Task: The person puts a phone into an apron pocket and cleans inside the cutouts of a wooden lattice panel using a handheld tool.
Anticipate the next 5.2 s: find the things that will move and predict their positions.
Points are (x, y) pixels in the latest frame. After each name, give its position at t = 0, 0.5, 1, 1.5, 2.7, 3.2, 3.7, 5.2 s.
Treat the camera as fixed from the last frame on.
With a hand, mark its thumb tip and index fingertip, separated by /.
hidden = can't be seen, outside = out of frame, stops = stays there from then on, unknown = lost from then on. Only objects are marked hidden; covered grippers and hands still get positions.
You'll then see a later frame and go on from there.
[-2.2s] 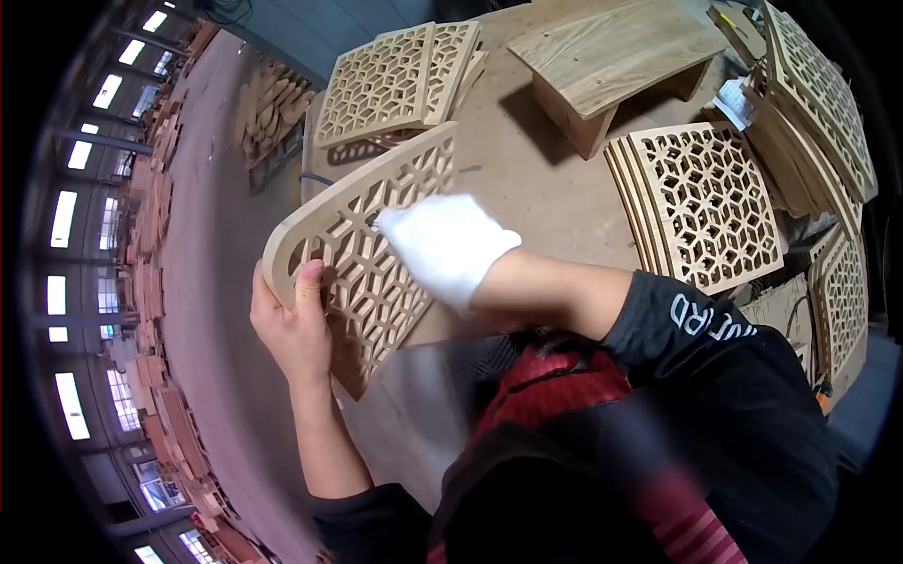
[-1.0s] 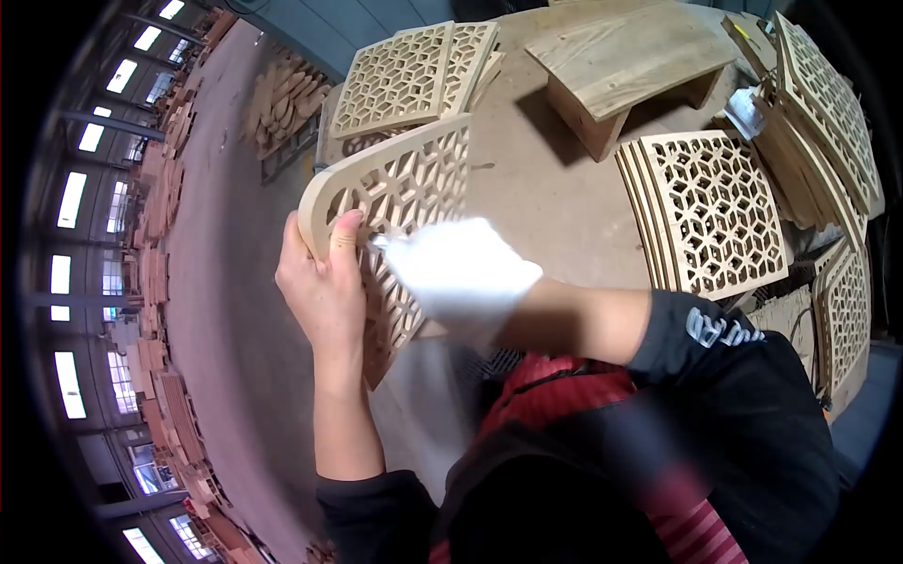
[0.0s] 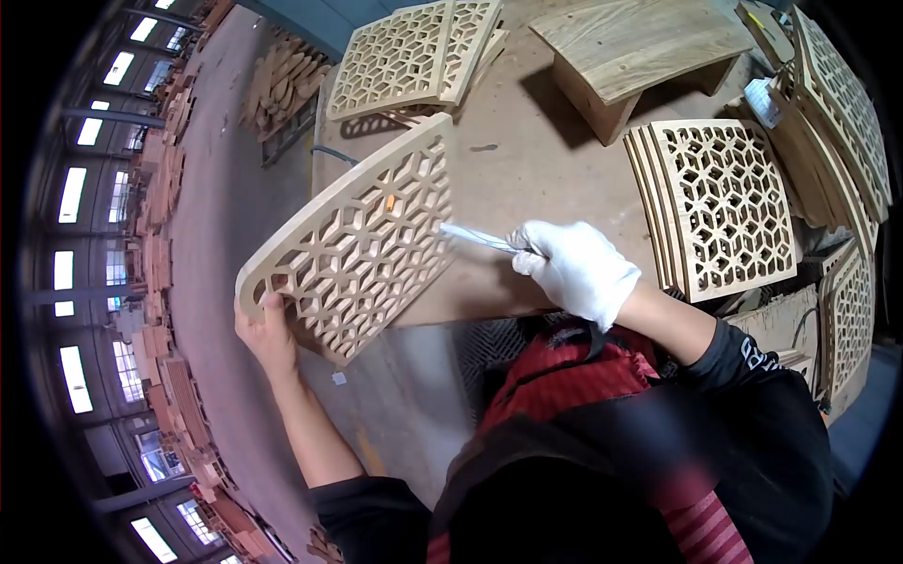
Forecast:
wooden lattice panel: (367, 250) (369, 248) (371, 244) (404, 240) (428, 225) (422, 222) (433, 230) (425, 200)
sandpaper-wrapped hand file: (501, 244) (494, 231) (493, 226) (431, 192) (425, 216) (409, 213) (446, 226) (435, 258)
left hand: (270, 289)/(262, 270) (277, 302)/(272, 278) (277, 306)/(273, 281) (326, 316)/(314, 284) (400, 238)/(373, 227) (416, 241)/(380, 239) (416, 242)/(380, 241) (397, 250)/(367, 246)
right hand: (522, 260)/(520, 252) (514, 248)/(518, 242) (512, 245)/(516, 239) (463, 226)/(453, 204) (467, 256)/(458, 237) (439, 251)/(429, 217) (478, 267)/(474, 241) (454, 284)/(470, 266)

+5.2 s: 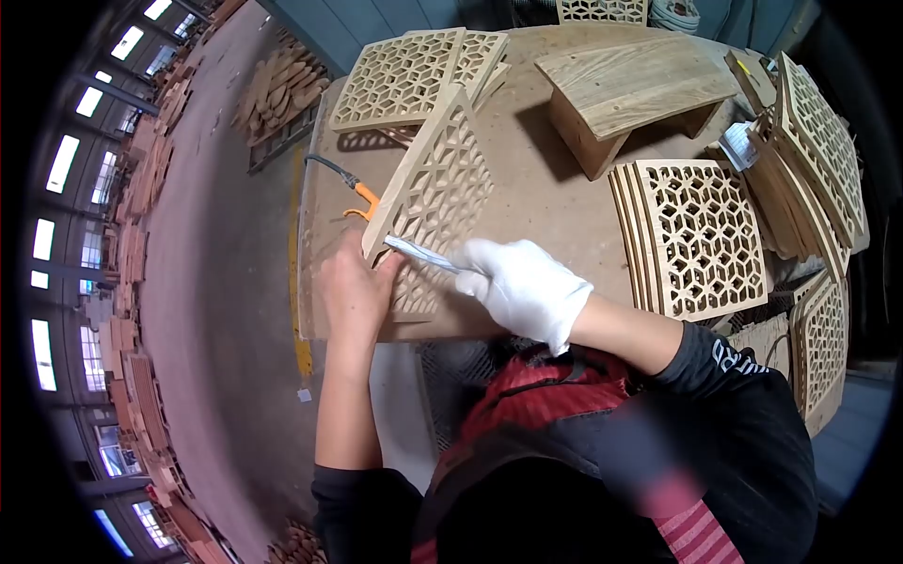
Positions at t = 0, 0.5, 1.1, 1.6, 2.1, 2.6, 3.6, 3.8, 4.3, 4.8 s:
wooden lattice panel: (430, 211) (434, 207) (437, 210) (440, 204) (435, 208) (442, 206) (426, 224) (430, 224) (449, 238) (430, 234)
sandpaper-wrapped hand file: (440, 262) (413, 252) (419, 257) (411, 251) (493, 292) (521, 238) (515, 209) (529, 195) (478, 161) (471, 161)
left hand: (398, 256)/(370, 249) (406, 261)/(376, 260) (405, 261)/(378, 260) (404, 263)/(377, 255) (398, 253)/(368, 247) (402, 243)/(376, 238) (358, 257)/(353, 258) (372, 272)/(356, 254) (460, 200)/(428, 195) (438, 185)/(410, 180)
right hand: (457, 287)/(471, 273) (433, 299)/(444, 264) (430, 320)/(441, 277) (433, 282)/(440, 276) (513, 310)/(517, 306) (542, 258)/(535, 255) (532, 231)/(524, 223) (547, 214)/(540, 205) (488, 192)/(490, 176) (496, 194)/(496, 173)

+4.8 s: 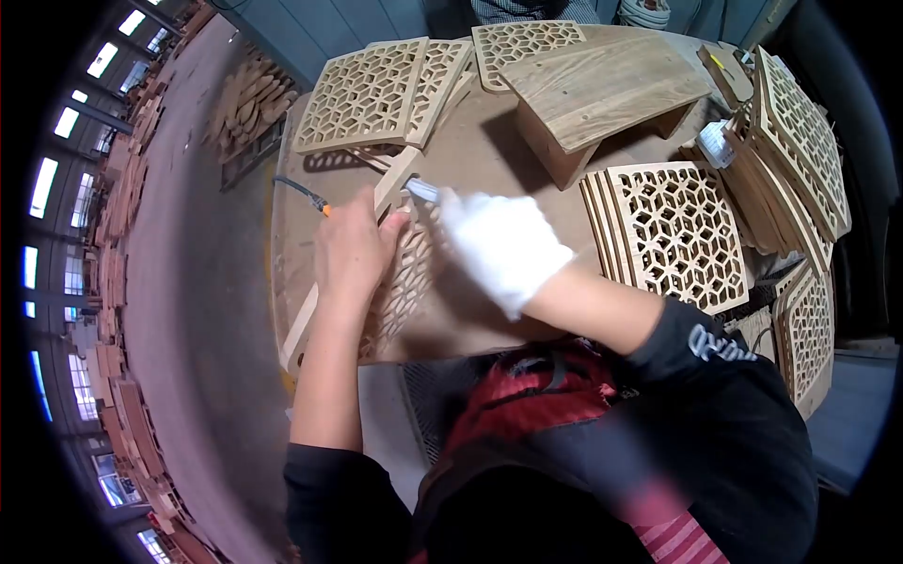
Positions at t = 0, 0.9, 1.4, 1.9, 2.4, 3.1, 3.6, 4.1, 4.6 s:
wooden lattice panel: (395, 268) (413, 272) (411, 279) (410, 274) (396, 272) (401, 270) (405, 268) (401, 260) (407, 264)
sandpaper-wrapped hand file: (430, 193) (446, 193) (434, 191) (487, 220) (433, 204) (430, 196) (447, 204) (521, 260) (442, 201)
left hand: (400, 217)/(371, 214) (418, 228)/(388, 227) (418, 228)/(389, 223) (406, 218)/(374, 214) (403, 216)/(372, 212) (405, 219)/(378, 217) (403, 218)/(374, 216) (394, 206)/(369, 202) (410, 218)/(378, 215)
right hand: (459, 227)/(457, 204) (461, 221)/(468, 207) (445, 232)/(442, 212) (521, 253)/(511, 238) (454, 254)/(449, 227) (435, 241)/(432, 214) (474, 231)/(475, 223) (538, 271)/(534, 270) (463, 227)/(462, 217)

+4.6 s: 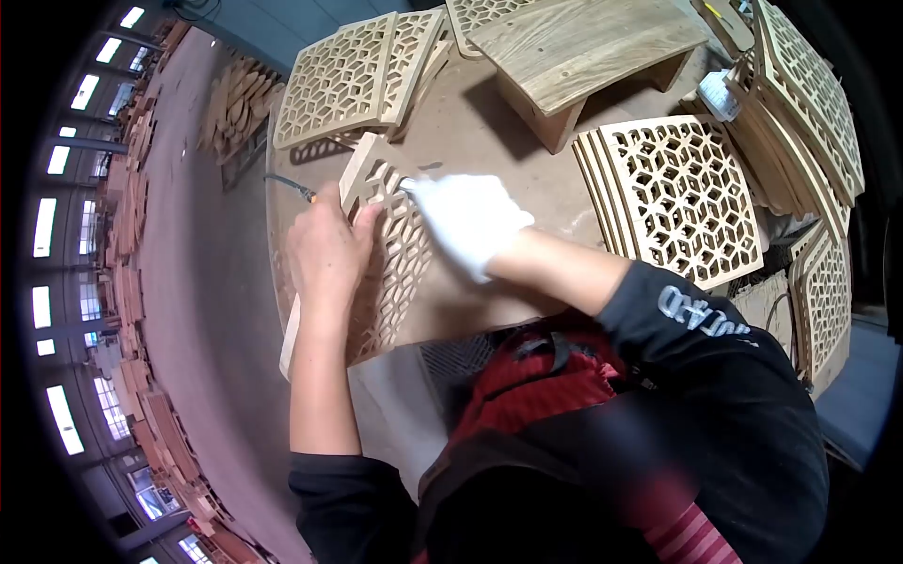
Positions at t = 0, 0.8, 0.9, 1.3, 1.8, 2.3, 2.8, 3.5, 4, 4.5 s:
wooden lattice panel: (378, 257) (378, 252) (374, 256) (376, 255) (373, 251) (371, 250) (353, 242) (343, 249) (342, 249) (334, 268)
sandpaper-wrapped hand file: (409, 185) (421, 190) (413, 185) (401, 182) (408, 185) (392, 174) (496, 240) (478, 245) (490, 264) (478, 262)
left hand: (375, 208)/(343, 209) (368, 206)/(339, 208) (359, 202)/(331, 205) (366, 205)/(338, 206) (357, 203)/(327, 205) (360, 200)/(329, 204) (331, 196)/(307, 192) (279, 311)/(272, 310) (302, 328)/(285, 316) (275, 311)/(273, 303)
right hand: (434, 210)/(433, 198) (445, 210)/(446, 206) (440, 207)/(444, 205) (412, 207)/(421, 198) (441, 206)/(442, 191) (398, 190)/(406, 186) (508, 252)/(511, 252) (493, 256)/(491, 249) (503, 274)/(503, 268) (490, 273)/(490, 265)

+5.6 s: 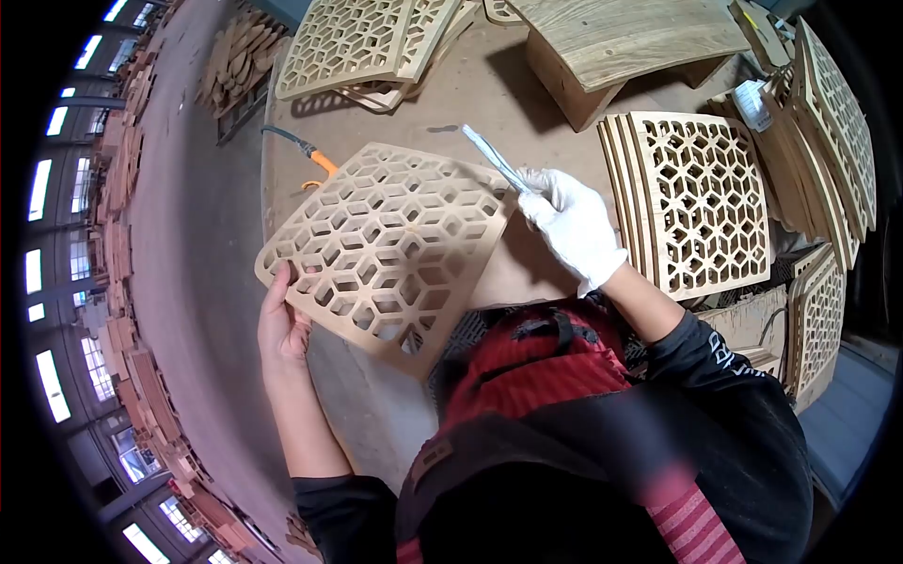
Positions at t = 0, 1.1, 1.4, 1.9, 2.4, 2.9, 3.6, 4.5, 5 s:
wooden lattice panel: (388, 247) (374, 230) (368, 241) (375, 242) (371, 243) (422, 256) (415, 243) (413, 225) (424, 233)
sandpaper-wrapped hand file: (511, 175) (494, 199) (491, 212) (459, 258) (456, 249) (542, 113) (567, 72) (576, 96) (562, 101)
left hand: (281, 263)/(296, 256) (318, 267)/(300, 230) (331, 281)/(307, 228) (341, 253)/(324, 198) (322, 261)/(316, 205) (260, 284)/(302, 249) (262, 292)/(304, 250) (280, 308)/(278, 245) (293, 274)/(339, 262)
right hand: (524, 199)/(518, 187) (508, 221)/(505, 211) (503, 228)/(499, 219) (490, 273)/(479, 261) (488, 262)/(468, 250) (563, 145)/(547, 131) (581, 98)/(553, 98) (594, 134)/(570, 106) (583, 117)/(558, 122)

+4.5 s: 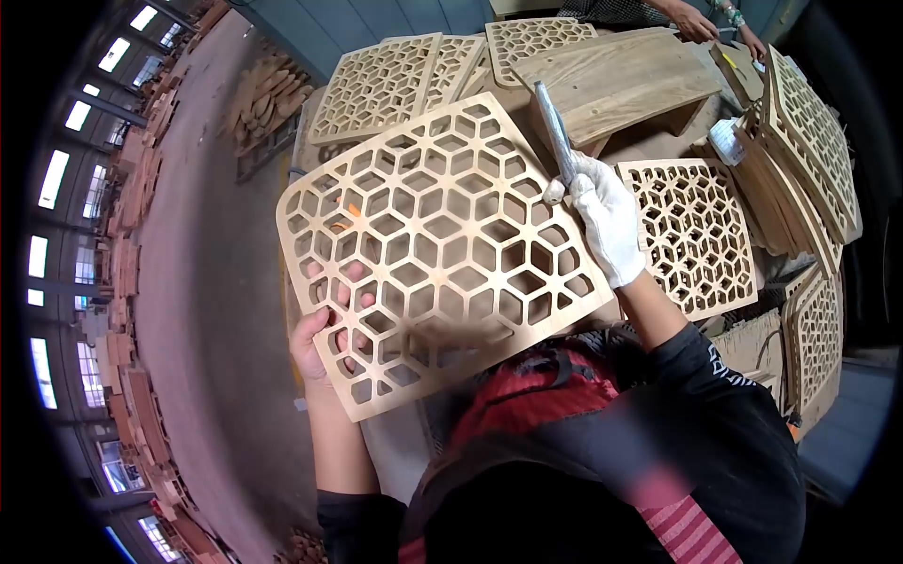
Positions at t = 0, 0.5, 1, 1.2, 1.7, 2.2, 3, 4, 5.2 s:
wooden lattice panel: (437, 247) (444, 258) (434, 219) (428, 218) (426, 244) (414, 237) (425, 264) (439, 289) (441, 304)
sandpaper-wrapped hand file: (562, 148) (552, 153) (523, 122) (519, 119) (516, 127) (511, 112) (510, 165) (523, 184) (526, 206)
left hand: (316, 311)/(318, 260) (325, 290)/(367, 284) (313, 272)/(345, 257) (319, 275)/(345, 258) (316, 273)/(336, 255) (286, 295)/(307, 262) (287, 273)/(317, 268) (301, 274)/(335, 280) (304, 277)/(339, 288)
right hand: (575, 175)/(558, 156) (568, 164)/(550, 170) (529, 137)/(517, 148) (524, 135)/(513, 148) (527, 162)/(512, 167) (524, 150)/(511, 153) (516, 148)/(507, 162) (525, 170)/(527, 185) (535, 195)/(526, 209)

